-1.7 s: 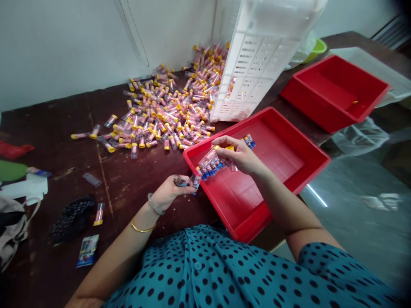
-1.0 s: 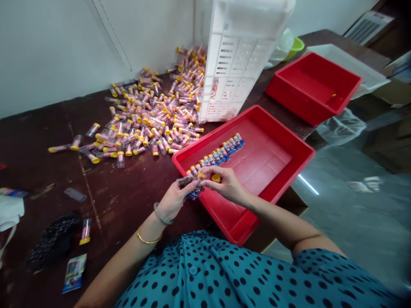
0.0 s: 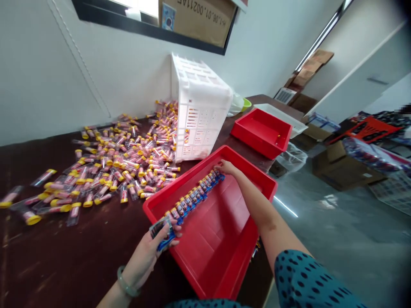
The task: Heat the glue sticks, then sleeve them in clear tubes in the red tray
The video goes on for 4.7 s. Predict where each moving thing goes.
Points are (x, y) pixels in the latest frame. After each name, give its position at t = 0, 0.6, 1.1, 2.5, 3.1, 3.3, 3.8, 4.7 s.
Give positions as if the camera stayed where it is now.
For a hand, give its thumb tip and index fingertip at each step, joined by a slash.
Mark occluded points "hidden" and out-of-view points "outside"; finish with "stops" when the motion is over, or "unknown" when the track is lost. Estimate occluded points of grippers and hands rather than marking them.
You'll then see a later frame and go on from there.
stack of blue printed sleeves: (162, 233) (165, 232) (163, 234) (160, 235) (153, 234) (153, 235) (158, 236) (171, 238)
yellow-capped glue stick: (220, 172) (214, 179) stops
yellow-capped glue stick: hidden hidden (227, 177) (180, 215) (179, 200) (174, 209) (178, 214) (184, 228)
left hand: (172, 225)/(175, 225) (176, 225)/(179, 223) (180, 230)/(179, 227) (172, 232)/(172, 224) (172, 237)/(166, 233) (172, 238)/(167, 235) (176, 239)/(170, 236) (183, 234)/(184, 226)
right hand: (218, 167)/(219, 164) (214, 176)/(214, 179) (227, 181)/(227, 184) (167, 225)/(171, 225) (180, 194)/(175, 186) (174, 203)/(169, 193) (176, 208)/(181, 197) (184, 229)/(185, 223)

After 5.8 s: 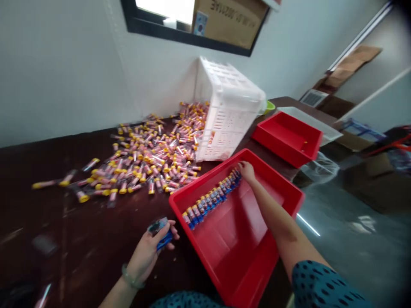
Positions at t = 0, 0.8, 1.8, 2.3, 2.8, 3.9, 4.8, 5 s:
stack of blue printed sleeves: (161, 232) (141, 230) (156, 232) (172, 229) (171, 226) (132, 239) (143, 242) (149, 239)
yellow-capped glue stick: hidden (158, 198) (174, 214) (183, 227) (216, 187) hidden hidden hidden
yellow-capped glue stick: hidden hidden hidden hidden hidden (172, 182) (167, 209) (177, 210)
left hand: (172, 226)/(173, 225) (153, 222)/(154, 221) (170, 233)/(170, 230) (183, 225)/(185, 220) (183, 216)/(184, 211) (146, 229)/(148, 228) (159, 241)/(154, 244) (168, 240)/(162, 240)
right hand: (235, 160)/(233, 163) (156, 203)/(158, 202) (176, 207)/(173, 201) (183, 230)/(185, 223) (219, 180)/(219, 177) (169, 185)/(171, 182) (173, 209)/(169, 202) (183, 203)/(176, 196)

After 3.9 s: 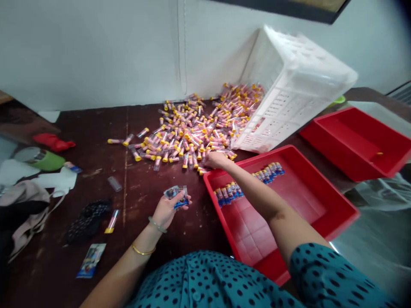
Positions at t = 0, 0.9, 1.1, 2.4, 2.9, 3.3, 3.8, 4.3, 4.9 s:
stack of blue printed sleeves: (176, 196) (185, 201) (190, 200) (213, 199) (208, 195) (191, 194) (177, 195) (180, 193) (186, 197)
yellow-capped glue stick: (207, 160) (210, 180) (219, 184) (223, 200) (271, 167) (285, 162) hidden hidden hidden
yellow-capped glue stick: hidden hidden hidden hidden hidden hidden (196, 162) (193, 186) (210, 182)
left hand: (187, 192)/(187, 191) (198, 204)/(193, 205) (205, 206)/(199, 204) (225, 200)/(222, 199) (221, 192)/(219, 188) (201, 191)/(200, 188) (188, 191)/(188, 191) (193, 192)/(190, 189) (200, 200)/(195, 202)
right hand: (205, 162)/(206, 160) (216, 181)/(212, 175) (226, 178)/(219, 171) (226, 203)/(226, 196) (274, 161)/(275, 157) (279, 146)/(277, 151) (199, 168)/(197, 163) (190, 190)/(191, 189) (217, 174)/(214, 170)

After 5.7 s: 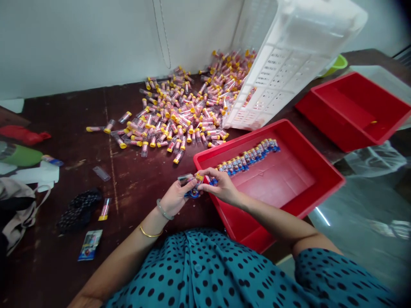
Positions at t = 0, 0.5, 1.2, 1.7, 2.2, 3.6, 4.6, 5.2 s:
stack of blue printed sleeves: (187, 183) (189, 180) (172, 184) (153, 187) (167, 183) (190, 181) (171, 184) (177, 181)
yellow-capped glue stick: (198, 183) (216, 166) (270, 138) hidden hidden hidden hidden hidden
yellow-capped glue stick: (179, 157) (179, 157) (179, 157) (167, 159) (178, 175) (202, 182) (283, 140) (281, 144)
left hand: (199, 182)/(199, 182) (200, 176)/(202, 174) (183, 179)/(185, 180) (165, 180)/(166, 181) (176, 182)/(175, 183) (203, 180)/(203, 180) (181, 180)/(181, 178) (187, 177)/(188, 176)
right hand: (198, 186)/(199, 177) (224, 157)/(224, 154) (262, 125)/(259, 127) (172, 163)/(165, 161) (178, 175)/(177, 177) (201, 186)/(203, 177) (287, 129)/(290, 128) (207, 142)/(208, 141)

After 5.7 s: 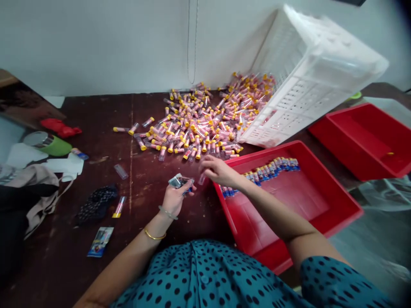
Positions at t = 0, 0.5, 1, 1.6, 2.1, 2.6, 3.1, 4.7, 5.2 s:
stack of blue printed sleeves: (180, 183) (188, 190) (192, 190) (189, 190) (203, 192) (212, 190) (217, 189) hidden hidden
yellow-capped glue stick: (203, 176) (201, 184) (210, 183) (209, 180) (213, 192) (221, 191) (226, 191) (297, 162) (295, 162)
left hand: (195, 182)/(190, 181) (198, 190)/(196, 187) (202, 190)/(200, 192) (203, 196)/(196, 194) (213, 191)/(214, 192) (223, 189)/(221, 188) (229, 188)/(226, 187) unknown
right hand: (203, 170)/(200, 172) (198, 188)/(197, 186) (206, 179)/(206, 181) (218, 175)/(215, 169) (213, 194)/(214, 186) (222, 190)/(222, 187) (227, 190)/(226, 186) (297, 163)/(302, 162) (288, 167)/(291, 167)

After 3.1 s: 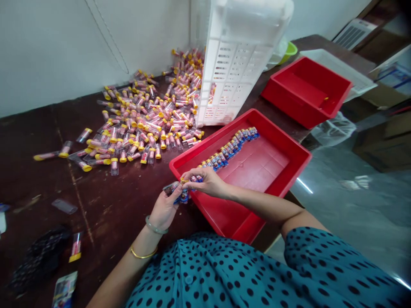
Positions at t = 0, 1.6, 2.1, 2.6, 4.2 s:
stack of blue printed sleeves: (173, 191) hidden hidden (127, 211) hidden
yellow-capped glue stick: (185, 189) (256, 132) stops
yellow-capped glue stick: (46, 156) (46, 156) (46, 156) (46, 156) (39, 166)
right hand: (183, 188)/(183, 184) (256, 132)/(260, 131) (250, 139)/(253, 138) (255, 132)/(257, 132) (36, 163)/(42, 152)

